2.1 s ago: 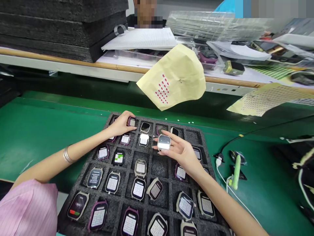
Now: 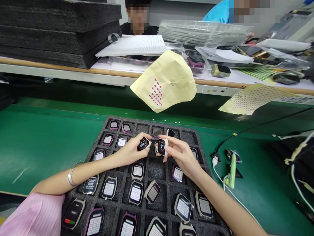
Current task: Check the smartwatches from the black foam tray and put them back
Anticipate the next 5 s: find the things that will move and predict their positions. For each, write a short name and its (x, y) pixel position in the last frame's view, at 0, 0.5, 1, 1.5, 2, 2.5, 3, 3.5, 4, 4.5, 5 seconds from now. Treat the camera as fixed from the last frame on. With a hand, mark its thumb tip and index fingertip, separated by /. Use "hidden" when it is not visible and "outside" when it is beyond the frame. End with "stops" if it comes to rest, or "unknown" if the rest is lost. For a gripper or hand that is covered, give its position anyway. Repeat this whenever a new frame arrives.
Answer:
silver smartwatch: (162, 147) (162, 148) (162, 148) (162, 147) (162, 147) (162, 145) (163, 146) (160, 146) (161, 149) (163, 151) (168, 159)
silver smartwatch: (143, 144) (143, 143) (143, 143) (142, 141) (143, 141) (146, 141) (147, 143) (143, 143) (144, 145) (142, 145) (143, 151)
left hand: (148, 147)/(152, 139) (148, 148)/(152, 138) (149, 149)/(152, 137) (148, 146)/(150, 136) (149, 147)/(151, 134) (147, 143)/(149, 133) (148, 146)/(151, 135) (149, 148)/(150, 137) (148, 151)/(151, 139) (146, 148)/(150, 140) (149, 154)/(146, 144)
right hand: (164, 146)/(158, 136) (164, 146)/(158, 135) (163, 147)/(157, 136) (163, 146)/(158, 137) (164, 146)/(158, 137) (165, 143)/(159, 134) (165, 145)/(161, 134) (163, 150)/(159, 136) (163, 153)/(159, 139) (164, 155)/(159, 141) (171, 168)/(159, 146)

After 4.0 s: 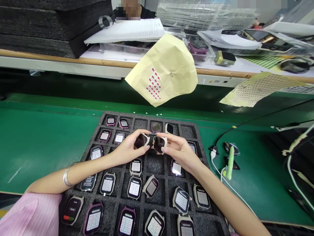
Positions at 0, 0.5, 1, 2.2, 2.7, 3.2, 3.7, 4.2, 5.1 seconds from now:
silver smartwatch: (159, 144) (161, 146) (167, 154) (162, 145) (161, 141) (163, 142) (160, 141) (161, 144) (162, 145)
silver smartwatch: (142, 141) (139, 141) (137, 146) (139, 140) (143, 138) (144, 140) (140, 138) (140, 141) (139, 141)
left hand: (147, 146)/(150, 134) (144, 144)/(148, 135) (147, 150)/(145, 139) (145, 145)/(150, 134) (147, 144)/(148, 130) (146, 144)/(149, 131) (147, 144)/(147, 132) (146, 146)/(149, 134) (143, 146)/(149, 135)
right hand: (162, 149)/(157, 134) (162, 151)/(157, 136) (169, 164)/(157, 142) (164, 149)/(158, 135) (164, 142)/(158, 130) (164, 142)/(160, 129) (165, 144)/(160, 130) (164, 149)/(159, 135) (163, 149)/(159, 136)

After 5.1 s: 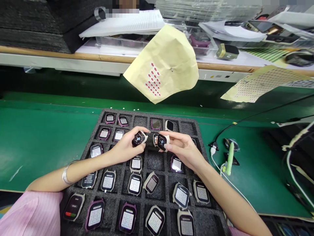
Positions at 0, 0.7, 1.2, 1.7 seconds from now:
right hand: (164, 145)/(160, 132) (162, 143)/(158, 131) (163, 145)/(158, 132) (165, 138)/(158, 128)

